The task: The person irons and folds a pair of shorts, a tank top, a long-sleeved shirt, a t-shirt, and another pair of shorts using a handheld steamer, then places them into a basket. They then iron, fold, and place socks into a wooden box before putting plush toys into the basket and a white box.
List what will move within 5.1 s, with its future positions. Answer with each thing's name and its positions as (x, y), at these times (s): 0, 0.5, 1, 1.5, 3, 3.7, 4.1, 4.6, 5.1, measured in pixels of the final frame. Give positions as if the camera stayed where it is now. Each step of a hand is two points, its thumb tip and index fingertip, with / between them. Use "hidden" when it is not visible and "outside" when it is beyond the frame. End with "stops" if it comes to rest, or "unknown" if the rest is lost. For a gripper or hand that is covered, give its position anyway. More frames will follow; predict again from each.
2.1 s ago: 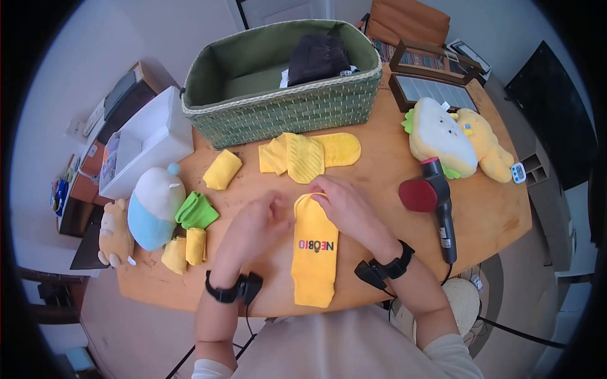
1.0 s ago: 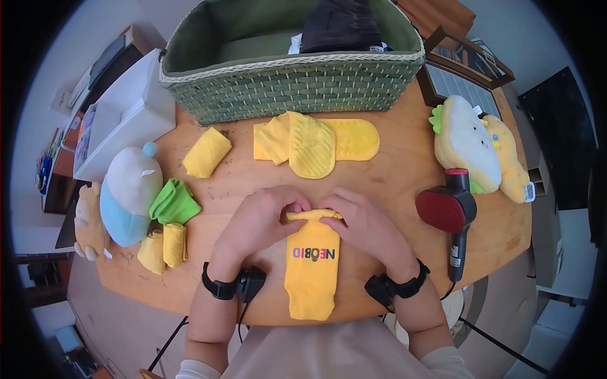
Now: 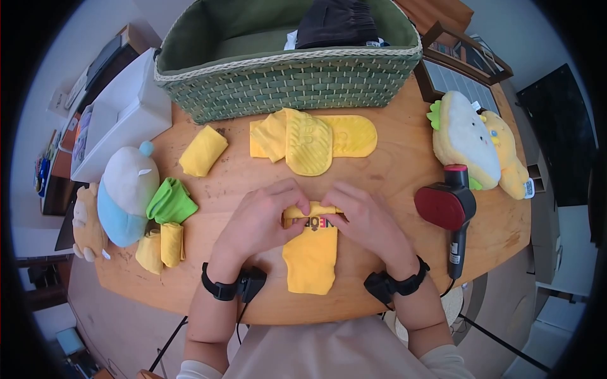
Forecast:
pair of yellow socks: (311, 242) (310, 246) (311, 237) (311, 241) (318, 245) (316, 246) (316, 246) (316, 235) (257, 252)
left hand: (303, 221)/(302, 211) (301, 232)/(300, 213) (304, 225)/(296, 214) (304, 233)/(296, 227) (316, 252)/(305, 230) (314, 227)/(306, 224) (312, 227)/(304, 223) (316, 231)/(306, 223) (259, 272)/(250, 237)
right hand: (327, 219)/(329, 204) (323, 226)/(329, 207) (323, 225)/(327, 212) (323, 236)/(327, 215) (326, 259)/(324, 230) (325, 259)/(325, 229) (327, 259)/(326, 230) (318, 248)/(316, 219) (320, 247)/(324, 225)

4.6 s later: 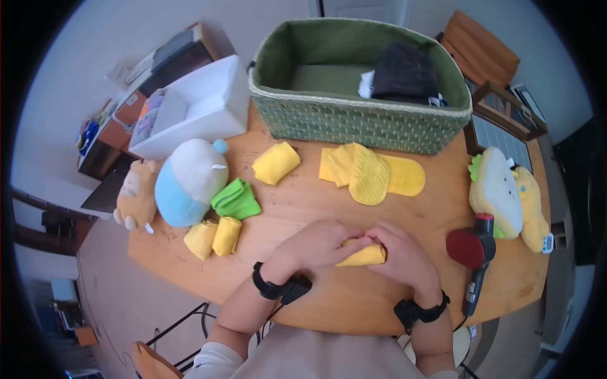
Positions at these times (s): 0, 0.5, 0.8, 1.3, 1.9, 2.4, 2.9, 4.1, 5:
pair of yellow socks: (362, 254) (311, 258) (199, 265) (210, 258) (209, 263) stops
yellow NEOBIO sock: (364, 171) (364, 171) (364, 171) (364, 171) (309, 280) (377, 260) (381, 243) (335, 237) (335, 237)
gray and red handheld steamer: (481, 252) (481, 252) (481, 252) (481, 252) (481, 252) (481, 252) (480, 250) (432, 260) (368, 243)
left hand: (365, 250)/(356, 243) (311, 275)/(309, 244) (215, 273)/(199, 257) (228, 263)/(191, 246) (304, 278)/(298, 235) (328, 265)/(328, 243) (332, 244)/(329, 234) (312, 243)/(301, 239) (300, 238)/(293, 235)
right hand: (362, 265)/(367, 241) (365, 265)/(371, 247) (370, 256)/(376, 244) (373, 232)/(368, 211) (352, 319)/(345, 286) (434, 289)/(434, 268) (464, 284)/(478, 273) (445, 288)/(457, 269) (393, 268)/(399, 245)

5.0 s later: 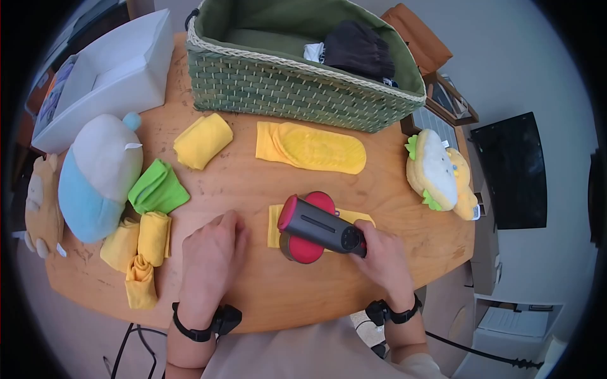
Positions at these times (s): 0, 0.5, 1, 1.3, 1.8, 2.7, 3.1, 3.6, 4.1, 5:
yellow NEOBIO sock: (276, 226) (276, 226) (276, 226) (276, 226) (276, 226) (276, 226) (321, 227) (295, 264) stops
yellow NEOBIO sock: (311, 148) (311, 148) (311, 148) (311, 148) (311, 148) (311, 148) (311, 148) (311, 148) (306, 144) (306, 205)
gray and red handheld steamer: (320, 227) (331, 222) (337, 231) (297, 222) (367, 226) (423, 209) (421, 214) stops
left hand: (244, 233)/(234, 230) (242, 227)/(235, 227) (251, 231)/(244, 228) (229, 191)/(236, 202) (259, 226)/(255, 227) (265, 227)/(260, 227) (274, 232)/(264, 227) (237, 289)/(221, 286) (258, 152)/(263, 143) (288, 207)/(288, 201)
right hand: (349, 249)/(356, 226) (355, 246)/(364, 224) (364, 251)/(370, 230) (338, 245)/(339, 224) (374, 259)/(386, 232) (418, 230)/(437, 215) (422, 238)/(442, 229) (419, 252)/(430, 249) (375, 281)/(382, 281) (371, 279)/(379, 279)

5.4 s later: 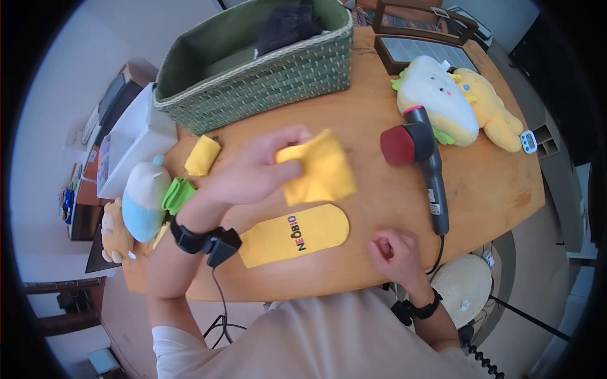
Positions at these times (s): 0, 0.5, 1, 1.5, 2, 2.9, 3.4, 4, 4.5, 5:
yellow NEOBIO sock: (293, 235) (293, 235) (265, 220) (237, 181) stops
gray and red handheld steamer: (425, 156) (425, 156) (424, 149) (419, 153) (393, 157) (393, 174) (395, 174) (384, 171) (389, 168) (383, 171)
left hand: (301, 171)/(313, 158) (254, 215)/(247, 201) (214, 203)/(211, 199) (286, 228)/(283, 223) (243, 259)/(235, 261) (279, 188)/(270, 185) (277, 186)/(270, 180) (279, 188)/(273, 182) (267, 193)/(266, 187) (270, 197)/(268, 189)
right hand: (371, 244)/(376, 242) (375, 246)/(380, 244) (425, 186)/(436, 183) (416, 200)/(423, 186) (421, 194)/(429, 172) (414, 210)/(422, 188) (416, 210)/(424, 190) (410, 204)/(417, 186) (415, 203)/(421, 184) (418, 200)/(417, 180)

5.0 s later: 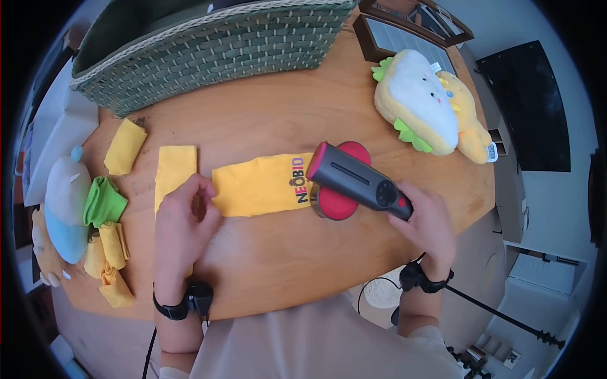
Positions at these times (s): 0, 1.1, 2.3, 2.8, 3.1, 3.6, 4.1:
gray and red handheld steamer: (355, 179) (262, 183) (374, 181) (373, 183) (363, 183) (342, 181) (308, 185)
left hand: (213, 207)/(208, 197) (197, 207)/(197, 186) (216, 212)/(214, 198) unknown
right hand: (390, 213)/(392, 191) (327, 215)/(323, 183) (393, 221)/(395, 199) (391, 222)/(395, 199) (383, 222)/(387, 197) (375, 220)/(380, 196) (356, 220)/(358, 195)

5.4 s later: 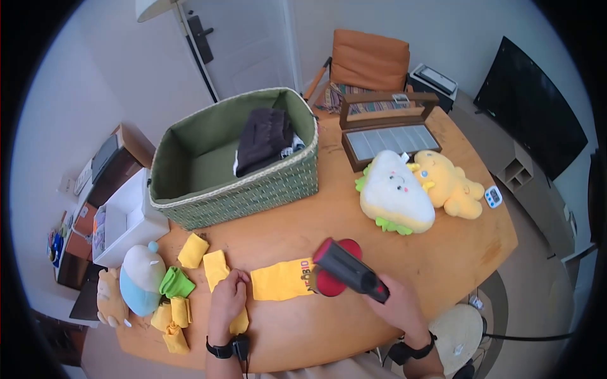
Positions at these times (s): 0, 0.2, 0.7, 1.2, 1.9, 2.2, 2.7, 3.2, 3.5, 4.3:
yellow NEOBIO sock: (219, 275) (219, 275) (219, 275) (219, 275) (219, 275) (227, 297) (230, 308) (277, 326) stops
gray and red handheld steamer: (350, 270) (374, 268) (393, 262) (401, 258) (401, 265) stops
left hand: (239, 283)/(245, 282) (240, 283)/(245, 281) (244, 286)/(247, 284) (244, 287)/(246, 284) (244, 290)/(244, 287) (221, 264)/(220, 254) (220, 300)/(225, 286) (232, 331)/(236, 322) (238, 298)/(236, 289) (252, 278)/(250, 278)
right hand: (366, 297)/(371, 283) (379, 296)/(387, 280) (396, 290)/(400, 277) (408, 283)/(412, 275) (283, 348)/(285, 337) (278, 349)/(274, 333) (255, 290)/(260, 268) (280, 292)/(278, 281) (293, 270)/(297, 258) (262, 287)/(266, 279)

